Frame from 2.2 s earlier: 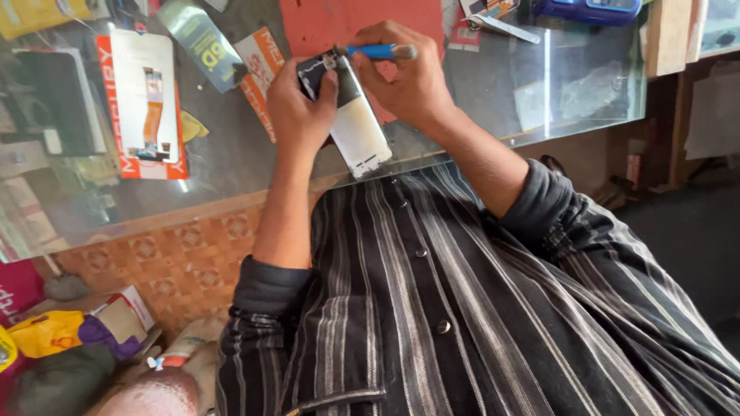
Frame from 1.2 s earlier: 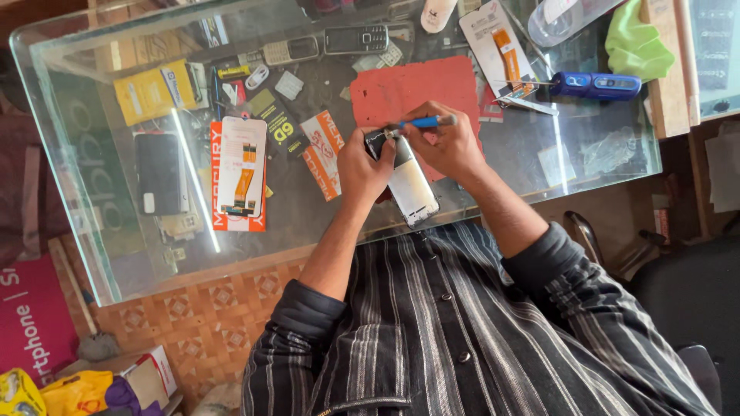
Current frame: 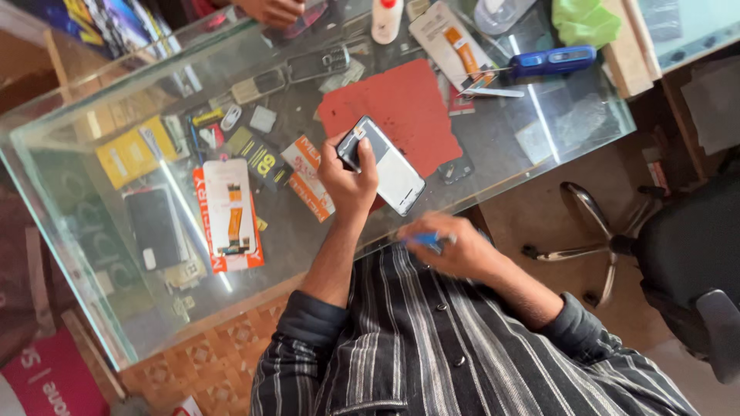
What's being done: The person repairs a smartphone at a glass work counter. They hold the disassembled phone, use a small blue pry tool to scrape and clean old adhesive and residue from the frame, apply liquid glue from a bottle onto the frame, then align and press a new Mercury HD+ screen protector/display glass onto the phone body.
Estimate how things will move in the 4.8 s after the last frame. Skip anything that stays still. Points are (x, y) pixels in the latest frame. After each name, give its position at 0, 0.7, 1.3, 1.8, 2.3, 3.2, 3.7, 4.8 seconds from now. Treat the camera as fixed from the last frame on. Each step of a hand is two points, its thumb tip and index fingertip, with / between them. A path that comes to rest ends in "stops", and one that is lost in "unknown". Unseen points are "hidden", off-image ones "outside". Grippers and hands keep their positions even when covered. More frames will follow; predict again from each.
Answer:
disassembled smartphone body: (383, 166) (392, 151) stops
small blue pry tool: (425, 240) (540, 9) (545, 21) stops
replacement display with orange flex cable: (229, 208) (229, 208) (229, 208) (249, 199) (425, 154) (381, 119) (376, 112) (373, 109)
left hand: (365, 139)/(353, 135) (379, 124)/(341, 115) (301, 185)/(271, 188) (275, 204)/(229, 208) (418, 204)/(364, 166) (387, 163)/(365, 138) stops
right hand: (412, 244)/(405, 233) (548, 17)/outside (454, 152)/(450, 143) (408, 176)/(402, 164) (433, 153)/(424, 136) (419, 162)/(394, 124) (417, 176)/(390, 125) (419, 178)/(393, 105)

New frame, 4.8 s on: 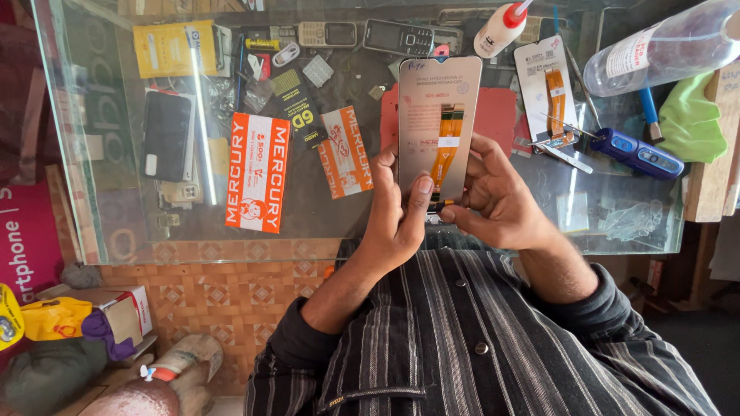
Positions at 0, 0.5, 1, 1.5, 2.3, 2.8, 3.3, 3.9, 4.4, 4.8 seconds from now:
disassembled smartphone body: (433, 169) (433, 169) (433, 169) (435, 177) (441, 165) (446, 168) (452, 168) (448, 172) stops
replacement display with orange flex cable: (437, 131) (437, 129) (492, 142) (476, 146) (503, 166) (528, 189) (521, 189) (532, 186) (577, 165) (534, 171)
left hand: (426, 182)/(410, 144) (425, 178)/(410, 141) (410, 158)/(386, 136) (444, 145)/(423, 123) (414, 181)/(418, 103) (421, 191)/(425, 113) (426, 190)/(431, 110) (429, 196)/(434, 114) (428, 201)/(432, 115) (431, 205)/(434, 115)
right hand: (447, 212)/(456, 129) (461, 213)/(458, 133) (496, 165)/(488, 122) (481, 160)/(473, 129) (495, 213)/(511, 148) (514, 233)/(531, 167) (509, 234)/(525, 165) (520, 235)/(535, 156) (555, 211)/(580, 128) (518, 217)/(538, 141)

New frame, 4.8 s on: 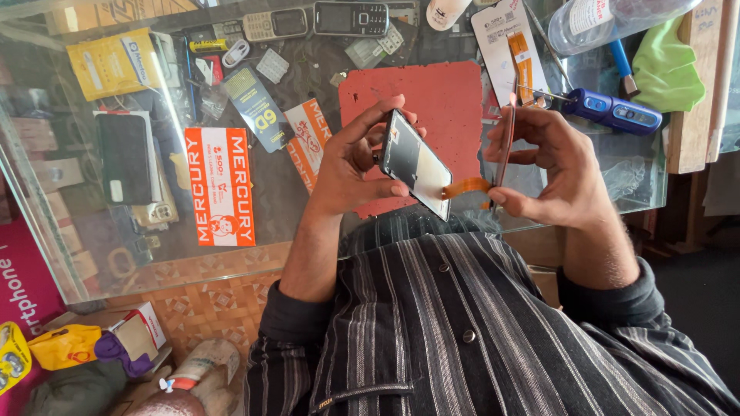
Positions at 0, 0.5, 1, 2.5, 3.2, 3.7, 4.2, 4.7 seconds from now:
disassembled smartphone body: (416, 165) (416, 166) (420, 172) (394, 157) (403, 148) (405, 146) (406, 171) (411, 175)
replacement display with orange flex cable: (504, 148) (480, 151) (496, 133) (535, 154) (468, 136) (481, 125) (490, 148) (493, 147)
left hand: (406, 196)/(396, 101) (406, 198)/(393, 100) (409, 204)/(400, 104) (369, 153)/(359, 95) (410, 135)/(383, 73) (399, 153)/(376, 72) (399, 199)/(378, 100) (400, 204)/(383, 103)
right hand: (496, 196)/(508, 113) (478, 204)/(490, 119) (484, 173)/(497, 106) (521, 179)/(538, 112) (444, 217)/(473, 95) (477, 181)/(490, 85) (493, 194)/(481, 114) (482, 193)/(491, 109)

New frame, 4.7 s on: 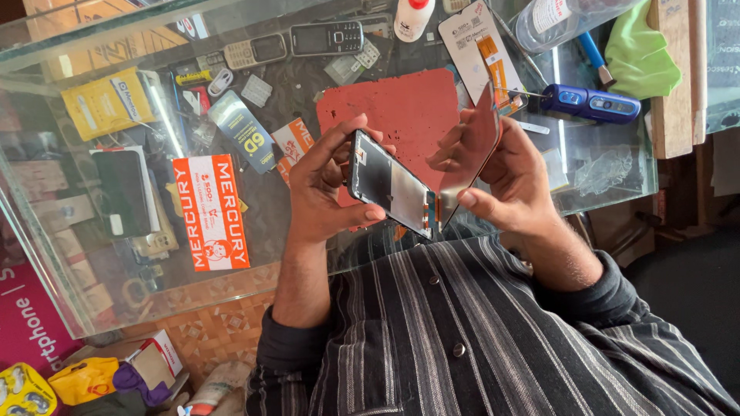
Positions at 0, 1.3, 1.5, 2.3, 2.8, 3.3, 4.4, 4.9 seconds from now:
disassembled smartphone body: (393, 185) (388, 159) (386, 160) (392, 188) (391, 193) (399, 195) (399, 190) (406, 184)
replacement display with orange flex cable: (471, 150) (448, 157) (446, 154) (467, 161) (454, 168) (461, 164) (462, 168) (451, 174)
left hand: (386, 215)/(360, 118) (392, 141)/(362, 93) (391, 145)/(360, 94) (386, 195)/(363, 122) (389, 218)/(364, 130) (395, 222)/(373, 133) (393, 207)/(371, 127) (403, 201)/(379, 117)
right hand: (463, 197)/(466, 113) (427, 223)/(449, 117) (428, 212)/(461, 112) (480, 176)/(446, 143) (452, 219)/(457, 126) (450, 204)/(462, 124) (450, 210)/(464, 130) (438, 219)/(454, 128)

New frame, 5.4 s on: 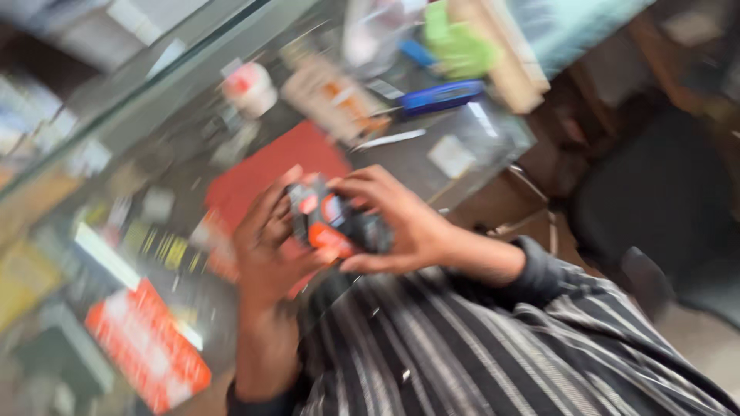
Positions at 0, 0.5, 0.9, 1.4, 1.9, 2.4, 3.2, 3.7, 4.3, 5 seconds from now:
disassembled smartphone body: (330, 222) (357, 227) (377, 246) (343, 245) (326, 242) (296, 237) (302, 175) (293, 214) (298, 238) (297, 213)
replacement display with orange flex cable: (340, 220) (361, 226) (386, 245) (349, 239) (330, 235) (297, 230) hidden hidden hidden hidden
left hand: (332, 256)/(291, 175) (341, 250)/(326, 162) (370, 285)/(350, 183) (356, 289)/(287, 195) (346, 281)/(266, 198) (216, 251)/(205, 193) (219, 230)/(221, 193) (292, 240)/(223, 235) (293, 263)/(213, 264) (315, 241)/(238, 189)
right hand: (349, 270)/(334, 181) (354, 277)/(362, 195) (375, 293)/(372, 233) (359, 286)/(331, 232) (360, 276)/(318, 230) (371, 257)/(325, 214) (356, 177)/(356, 162) (359, 194)/(347, 163) (375, 205)/(368, 196) (339, 233)/(327, 185)

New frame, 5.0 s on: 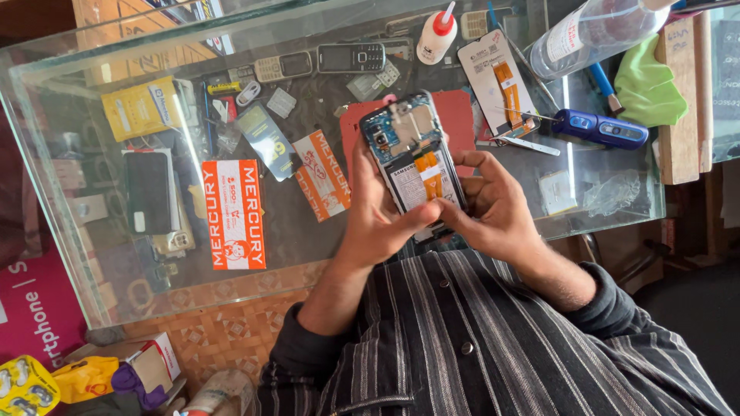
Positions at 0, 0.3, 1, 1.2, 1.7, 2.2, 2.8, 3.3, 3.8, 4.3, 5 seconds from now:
disassembled smartphone body: (414, 165) (427, 188) (448, 211) (451, 211) (455, 210) (457, 209) (439, 206) (442, 204) (442, 204) (437, 206) (399, 168)
left hand: (429, 197)/(383, 117) (437, 202)/(418, 158) (451, 231)/(438, 184) (451, 232)/(438, 184) (455, 234)/(446, 188) (457, 229)/(447, 182) (441, 207)/(434, 180) (450, 214)/(436, 179) (451, 216)/(440, 189) (446, 210)/(435, 174) (337, 145)/(386, 110)
right hand: (434, 203)/(444, 156) (471, 190)/(484, 134) (474, 210)/(481, 179) (479, 212)/(488, 182) (471, 214)/(484, 185) (466, 205)/(483, 170) (481, 206)/(459, 160) (477, 196)/(462, 167) (475, 198)/(459, 174) (495, 209)/(465, 168) (413, 249)/(411, 182)

